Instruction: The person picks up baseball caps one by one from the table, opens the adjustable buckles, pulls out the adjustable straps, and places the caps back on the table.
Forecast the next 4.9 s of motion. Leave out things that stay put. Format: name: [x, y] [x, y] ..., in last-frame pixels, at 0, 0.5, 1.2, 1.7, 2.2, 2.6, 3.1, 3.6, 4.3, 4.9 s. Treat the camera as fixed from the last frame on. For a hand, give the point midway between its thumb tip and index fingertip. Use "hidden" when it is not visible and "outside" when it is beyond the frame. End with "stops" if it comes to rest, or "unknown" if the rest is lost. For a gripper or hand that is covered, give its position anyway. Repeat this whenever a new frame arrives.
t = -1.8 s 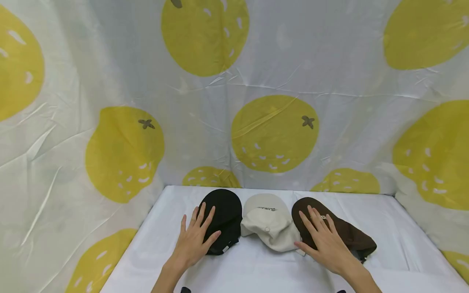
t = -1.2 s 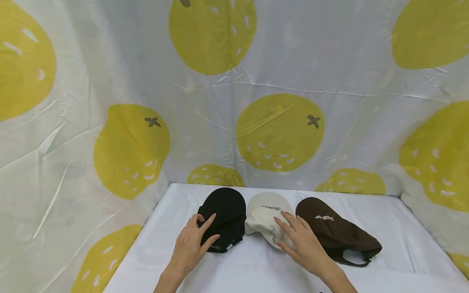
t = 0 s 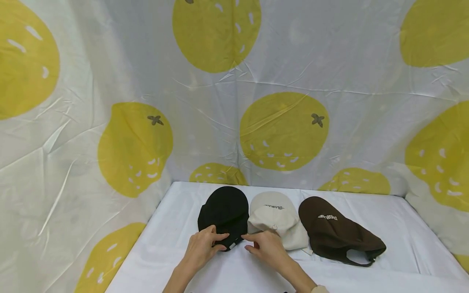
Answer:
left hand: [222, 243] [221, 241] [223, 233] [226, 228] [227, 226] [225, 224] [225, 221] [232, 224] [241, 223] [245, 223]
right hand: [238, 243] [239, 243] [240, 239] [242, 235] [241, 235] [242, 237] [244, 237] [241, 228] [245, 225] [247, 225]

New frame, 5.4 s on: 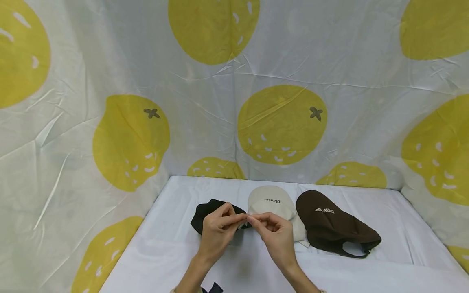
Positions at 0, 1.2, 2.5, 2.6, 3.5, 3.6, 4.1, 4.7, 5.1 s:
black baseball cap: [220, 217] [241, 222] [248, 233] [248, 233] [252, 231] stops
left hand: [243, 218] [244, 206] [258, 210] [258, 211] [255, 209] [255, 208] [254, 207] [250, 206] [244, 205]
right hand: [245, 219] [252, 221] [254, 225] [254, 225] [258, 219] stops

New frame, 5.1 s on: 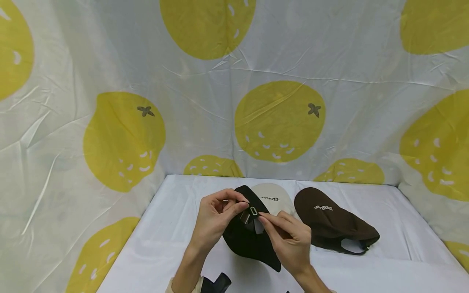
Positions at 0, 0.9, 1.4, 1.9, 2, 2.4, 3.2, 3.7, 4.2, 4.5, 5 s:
black baseball cap: [250, 232] [251, 233] [251, 233] [247, 231] [247, 231] [244, 231] [243, 245] [244, 246] [245, 250] stops
left hand: [242, 206] [251, 208] [250, 216] [244, 213] [243, 211] [239, 206] [234, 203] [233, 200] [218, 192] stops
right hand: [256, 220] [254, 224] [252, 227] stops

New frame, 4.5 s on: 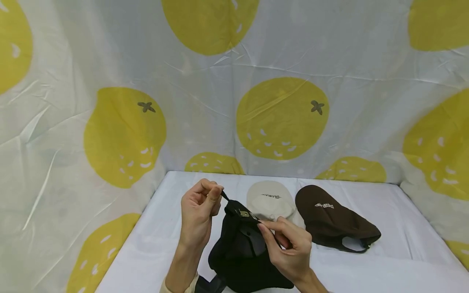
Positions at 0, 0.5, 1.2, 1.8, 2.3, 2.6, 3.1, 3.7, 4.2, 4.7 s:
black baseball cap: [247, 250] [248, 250] [250, 249] [251, 249] [252, 248] [254, 249] stops
left hand: [218, 190] [219, 190] [222, 192] [223, 192] [224, 192] [232, 204] [239, 216] [242, 215] [239, 212] [237, 210]
right hand: [255, 228] [256, 227] [259, 222] [261, 220] stops

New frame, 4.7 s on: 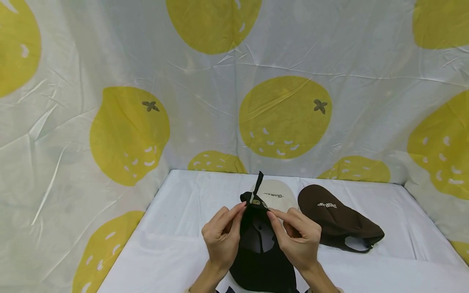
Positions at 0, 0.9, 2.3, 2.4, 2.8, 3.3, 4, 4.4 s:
black baseball cap: [260, 246] [264, 246] [270, 247] [271, 247] [271, 247] [268, 247] stops
left hand: [240, 208] [250, 211] [253, 219] [253, 219] [252, 224] [246, 228] [244, 225] [243, 225]
right hand: [264, 215] [265, 215] [271, 216] [272, 216] [278, 213] [273, 213] [268, 215] [268, 215]

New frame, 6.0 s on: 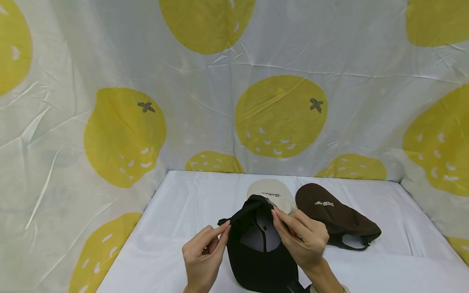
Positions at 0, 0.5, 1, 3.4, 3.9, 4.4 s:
black baseball cap: [262, 246] [264, 246] [268, 248] [275, 268] [271, 269] [265, 273]
left hand: [224, 229] [225, 229] [229, 231] [265, 239] [263, 247] [254, 253]
right hand: [270, 214] [281, 211] [290, 214] outside [291, 256] [278, 258]

